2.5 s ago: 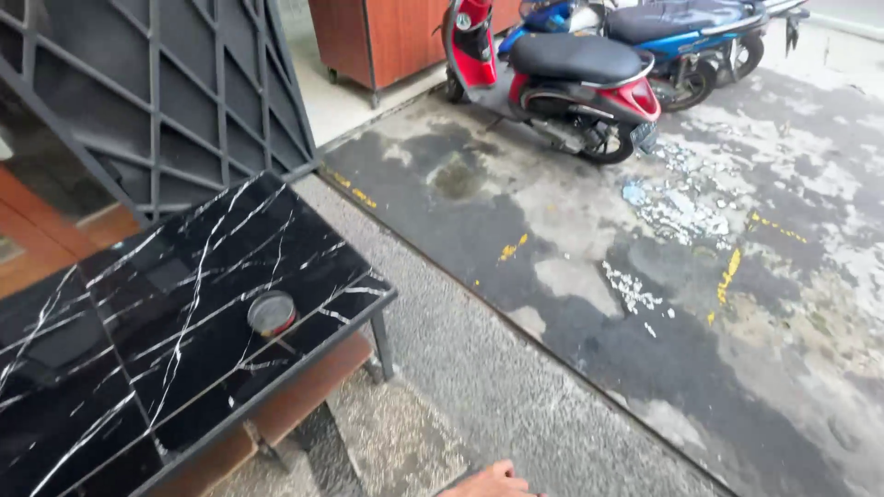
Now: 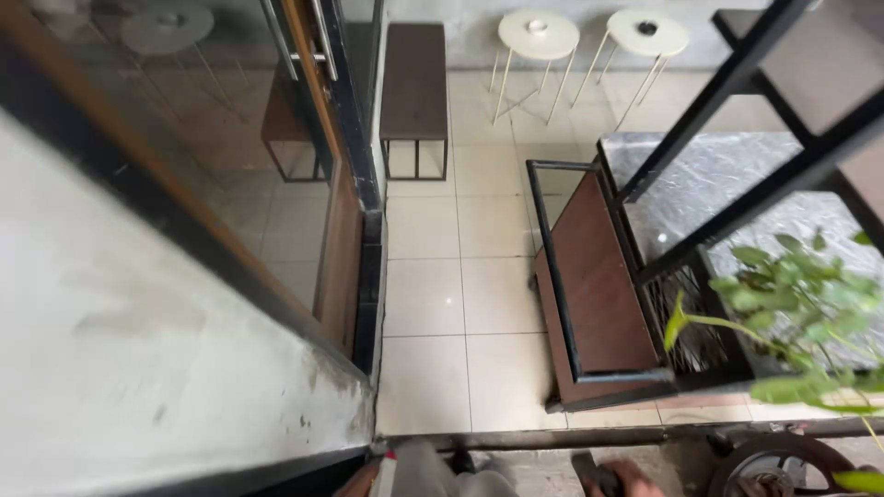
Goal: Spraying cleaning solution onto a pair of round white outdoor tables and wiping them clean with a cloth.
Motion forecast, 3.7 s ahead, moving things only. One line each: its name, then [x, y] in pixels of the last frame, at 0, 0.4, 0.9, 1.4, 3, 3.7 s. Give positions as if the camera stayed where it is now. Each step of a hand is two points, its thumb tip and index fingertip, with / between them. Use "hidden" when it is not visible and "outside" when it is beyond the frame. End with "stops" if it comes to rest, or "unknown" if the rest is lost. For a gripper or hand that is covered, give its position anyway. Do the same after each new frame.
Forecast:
spray bottle with white head and red nozzle: [384, 474] [389, 283] [408, 119] [452, 30] [536, 34] outside
dark gray cloth: hidden [552, 247] [541, 147] [559, 44] [650, 45] [639, 57]
left hand: [385, 477]/[377, 453] [403, 280]/[396, 268] [416, 119]/[414, 116] [458, 32]/[458, 30] [539, 30]/[534, 36] outside

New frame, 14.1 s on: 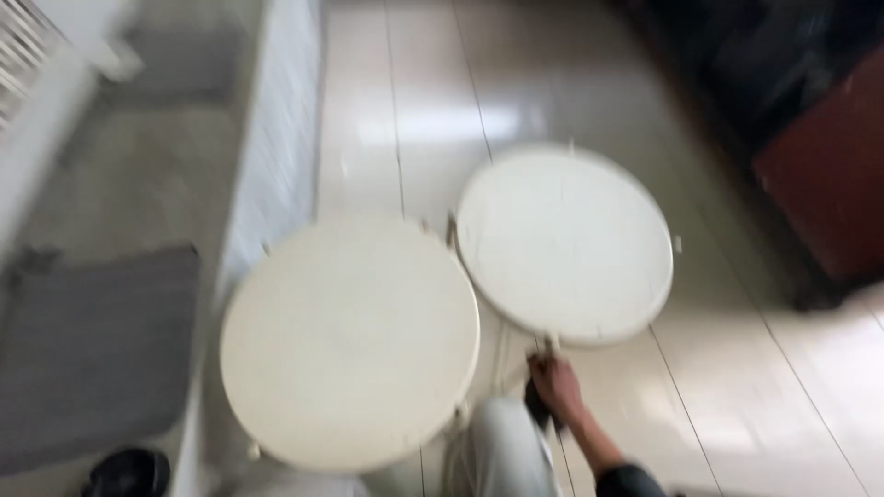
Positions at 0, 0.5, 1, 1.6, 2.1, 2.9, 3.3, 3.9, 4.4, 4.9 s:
spray bottle with white head and red nozzle: hidden hidden [272, 490] outside outside outside outside outside outside outside
dark gray cloth: [540, 400] [626, 367] [617, 356] outside [641, 465] [682, 465] [533, 406] [530, 435] [568, 416] [521, 426]
round white table: [564, 244] [564, 244] [586, 232] [648, 316] [644, 307] [654, 292] stops
round white table: [351, 341] [351, 341] [351, 341] [351, 341] [351, 341] [351, 341] [360, 312] [375, 330] stops
right hand: [536, 278]/[546, 285] [648, 319]/[627, 323] [639, 311]/[618, 315] [685, 435]/[671, 450] [668, 406]/[656, 411] [660, 406]/[693, 391] [463, 383]/[488, 384] [495, 385]/[511, 385] [540, 364]/[555, 358] [510, 359]/[524, 352]

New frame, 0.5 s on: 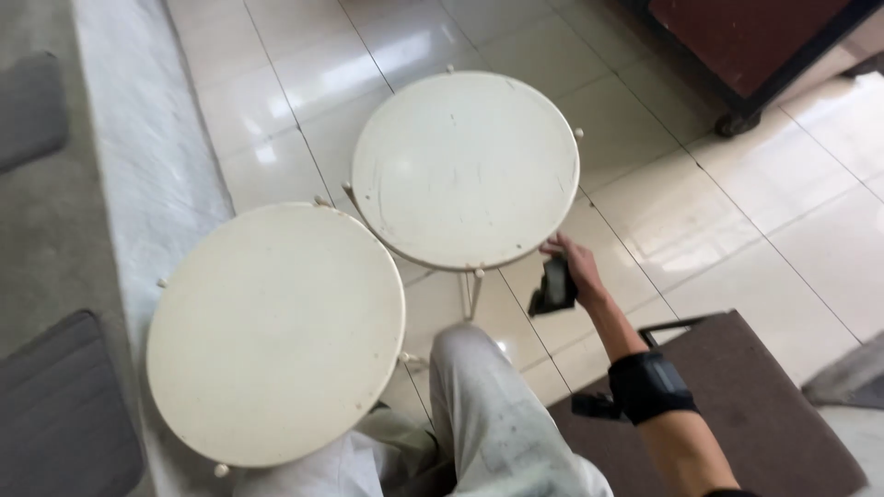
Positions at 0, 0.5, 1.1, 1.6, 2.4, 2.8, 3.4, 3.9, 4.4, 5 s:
dark gray cloth: [552, 286] [539, 280] [616, 392] [586, 372] [609, 365] [462, 364] [468, 391] [507, 357] [449, 392] [485, 433]
round white table: [466, 168] [481, 170] [557, 232] [553, 224] [553, 208] stops
round white table: [276, 334] [276, 334] [276, 334] [276, 334] [276, 334] [271, 335] [289, 348] [285, 354] stops
right hand: [561, 234]/[547, 243] [548, 230]/[535, 240] [616, 330]/[613, 344] [596, 309]/[590, 316] [582, 314]/[608, 290] [404, 361]/[428, 353] [432, 352]/[449, 345] [475, 313]/[489, 302] [429, 327]/[444, 313] [472, 363]/[479, 352]

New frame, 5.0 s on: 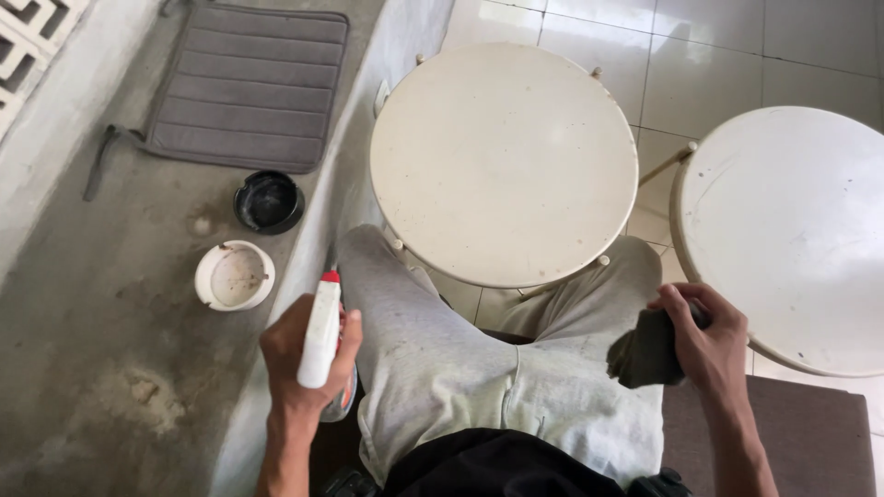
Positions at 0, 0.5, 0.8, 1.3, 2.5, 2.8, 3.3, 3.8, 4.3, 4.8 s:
spray bottle with white head and red nozzle: [325, 342] [532, 344] [763, 356] [843, 431] [822, 452] [815, 439] [802, 414] [770, 404] [811, 445] [838, 454]
dark gray cloth: [648, 349] [721, 490] outside stops
left hand: [353, 313]/[342, 316] [570, 344]/[549, 330] [812, 388]/[805, 318] outside outside/[839, 420] [862, 496]/[829, 407] [852, 463]/[815, 381] [817, 447]/[779, 374] [859, 488]/[847, 418] outside/[879, 415]
right hand: [667, 290]/[663, 291] [730, 440]/[745, 457] [730, 399]/[786, 352] [794, 413]/[817, 400] [791, 420]/[813, 409] [783, 410]/[795, 402] [772, 382]/[792, 365] [729, 384]/[754, 362] [787, 419]/[814, 416] [823, 421]/[855, 411]

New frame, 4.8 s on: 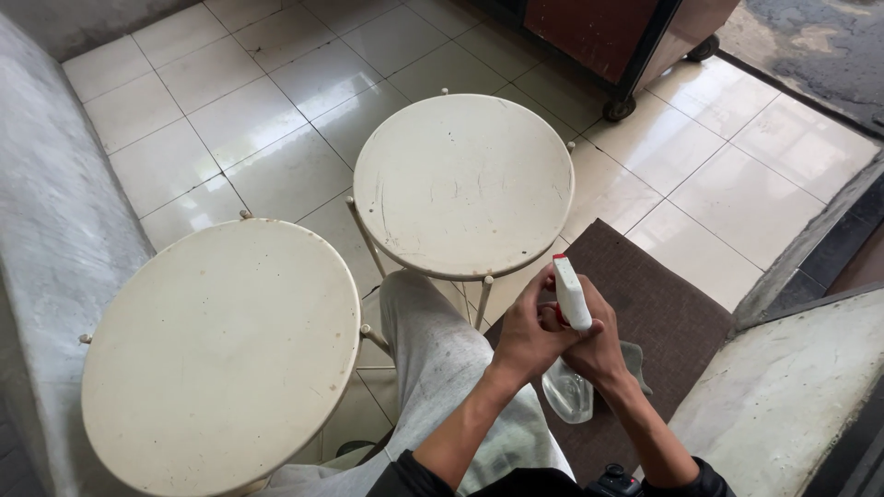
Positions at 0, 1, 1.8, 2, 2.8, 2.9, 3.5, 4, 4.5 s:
spray bottle with white head and red nozzle: [570, 318] [528, 319] [511, 319] [499, 317] [520, 323] [530, 320] [567, 317] [566, 316] [536, 336]
left hand: [604, 333]/[564, 271] [555, 326]/[515, 283] [536, 335]/[496, 280] [508, 334]/[476, 296] [527, 341]/[499, 288] [546, 337]/[514, 290] [590, 334]/[553, 272] [598, 332]/[556, 274] [558, 351]/[519, 305]
right hand: [547, 307]/[553, 283] [504, 315]/[500, 290] [491, 322]/[485, 291] [484, 325]/[474, 298] [502, 319]/[501, 295] [508, 321]/[510, 294] [540, 305]/[546, 284] [542, 312]/[548, 283] [510, 332]/[511, 305]

